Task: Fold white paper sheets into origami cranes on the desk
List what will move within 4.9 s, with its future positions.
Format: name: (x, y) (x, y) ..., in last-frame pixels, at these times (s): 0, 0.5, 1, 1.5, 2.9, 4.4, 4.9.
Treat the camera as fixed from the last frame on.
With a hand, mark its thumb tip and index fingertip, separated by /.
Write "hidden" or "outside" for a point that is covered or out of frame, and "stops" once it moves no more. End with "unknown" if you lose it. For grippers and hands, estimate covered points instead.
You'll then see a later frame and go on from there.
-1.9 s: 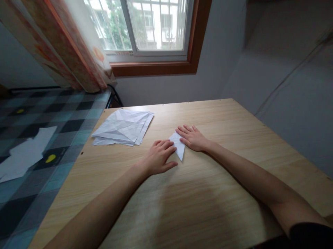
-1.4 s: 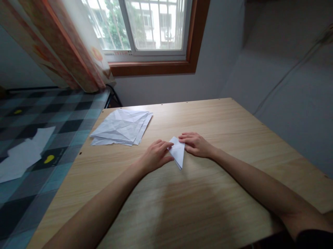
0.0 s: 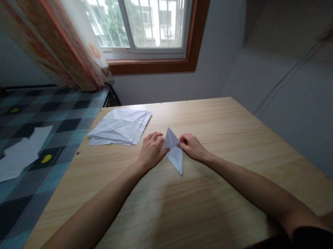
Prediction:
left hand: (168, 148)/(165, 143) (169, 149)/(167, 151) (162, 146)/(166, 148) (168, 149)/(165, 150) (167, 152)/(168, 151) (170, 153)/(166, 153) (171, 154)/(172, 153)
right hand: (177, 145)/(179, 145) (180, 140)/(178, 137) (182, 147)/(179, 151) (177, 148)/(175, 138) (175, 157)/(174, 157) (174, 153)/(177, 153) (175, 147)/(174, 143)

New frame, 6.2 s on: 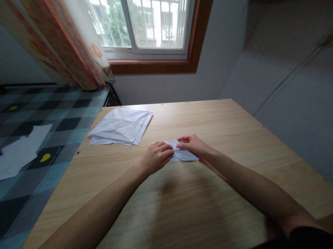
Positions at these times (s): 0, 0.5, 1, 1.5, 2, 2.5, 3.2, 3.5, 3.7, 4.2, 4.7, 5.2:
folded white origami paper: (177, 152) (173, 147) (173, 150) (173, 149) (175, 149) (174, 151) (174, 154) (173, 153) (173, 149) (171, 144) (170, 146) (176, 142)
left hand: (173, 155)/(173, 155) (168, 149)/(172, 140) (172, 158)/(169, 158) (170, 154)/(171, 154) (170, 155)/(174, 155) (172, 156)/(174, 155) (172, 153)/(167, 149) (173, 153)/(165, 147) (171, 150)/(164, 138) (173, 147)/(172, 148) (170, 144)/(168, 149) (175, 144)/(167, 142)
right hand: (177, 147)/(176, 144) (174, 152)/(171, 152) (174, 159)/(178, 158) (176, 152)/(177, 148) (178, 149)/(173, 143) (177, 151)/(174, 153) (175, 152)/(175, 143) (174, 151)/(172, 140) (173, 148)/(173, 141) (172, 144)/(175, 139) (171, 145)/(174, 149) (177, 140)/(177, 143)

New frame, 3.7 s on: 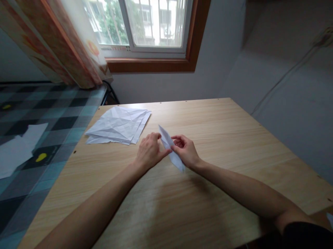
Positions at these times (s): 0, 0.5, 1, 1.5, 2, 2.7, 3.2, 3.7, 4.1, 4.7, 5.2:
folded white origami paper: (171, 147) (169, 143) (168, 145) (173, 140) (170, 140) (168, 140) (167, 133) (160, 137) (164, 143) (166, 140) (156, 138)
left hand: (169, 148)/(162, 137) (170, 146)/(170, 147) (168, 143)/(165, 147) (173, 143)/(165, 141) (171, 143)/(163, 139) (168, 142)/(168, 145) (171, 142)/(169, 143) (174, 144)/(168, 142) (171, 142)/(167, 141) (167, 140)/(164, 140) (162, 137)/(158, 137)
right hand: (171, 146)/(171, 140) (170, 143)/(172, 138) (169, 143)/(172, 148) (174, 139)/(175, 142) (172, 141)/(175, 138) (172, 144)/(169, 145) (172, 144)/(179, 132) (172, 144)/(168, 144) (169, 145)/(170, 137) (168, 146)/(170, 136) (171, 148)/(167, 138)

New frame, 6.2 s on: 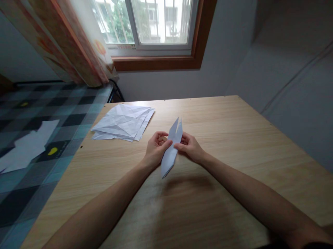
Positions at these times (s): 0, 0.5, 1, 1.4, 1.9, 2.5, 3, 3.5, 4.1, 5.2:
folded white origami paper: (172, 147) (172, 147) (172, 148) (174, 148) (173, 149) (173, 149) (176, 146) (173, 149) (169, 141) (176, 133)
left hand: (174, 141)/(167, 137) (172, 141)/(163, 141) (171, 142)/(166, 141) (171, 145)/(172, 141) (171, 146)/(173, 138) (168, 146)/(171, 139) (172, 148)/(172, 136) (171, 143)/(164, 142) (171, 141)/(173, 142) (173, 146)/(172, 144)
right hand: (174, 146)/(174, 140) (174, 143)/(178, 136) (175, 144)/(181, 139) (176, 144)/(178, 140) (175, 146)/(176, 140) (180, 148)/(175, 143) (181, 146)/(175, 140) (175, 144)/(179, 135) (175, 147)/(170, 143) (175, 144)/(177, 146)

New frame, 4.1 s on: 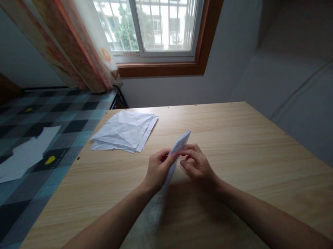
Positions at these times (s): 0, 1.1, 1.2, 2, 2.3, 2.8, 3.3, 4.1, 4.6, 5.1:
folded white origami paper: (175, 154) (183, 144) (181, 147) (174, 161) (174, 162) (182, 146) (177, 147) stops
left hand: (178, 154)/(179, 154) (180, 159)/(178, 157) (179, 158)/(173, 157) (175, 153)/(172, 157) (170, 149)/(167, 153) (178, 157)/(174, 155) (184, 161)/(180, 159) (181, 159)/(177, 157) (178, 156)/(170, 152) (177, 157)/(176, 155)
right hand: (182, 161)/(177, 156) (182, 158)/(184, 159) (182, 158)/(187, 148) (176, 168)/(180, 169) (176, 169)/(177, 171) (182, 155)/(187, 155) (178, 164)/(183, 160) (179, 166)/(183, 159) (182, 157)/(187, 152) (184, 155)/(186, 150)

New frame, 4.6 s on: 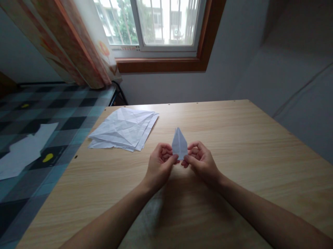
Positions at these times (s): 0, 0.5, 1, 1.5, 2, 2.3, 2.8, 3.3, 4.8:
folded white origami paper: (180, 145) (179, 146) (181, 153) (181, 145) (177, 148) (182, 148) (185, 147) (184, 150) (182, 157)
left hand: (179, 155)/(171, 151) (178, 157)/(177, 154) (176, 158)/(181, 156) (173, 154)/(176, 151) (177, 154)/(170, 155) (183, 158)/(180, 155) (183, 158)/(182, 156) (185, 161)/(182, 157) (181, 160)/(172, 160)
right hand: (183, 156)/(189, 151) (185, 155)/(188, 149) (187, 155)/(186, 155) (190, 150)/(185, 150) (182, 160)/(184, 148) (180, 168)/(184, 158) (181, 166)/(183, 156) (184, 160)/(188, 159) (188, 156)/(187, 151)

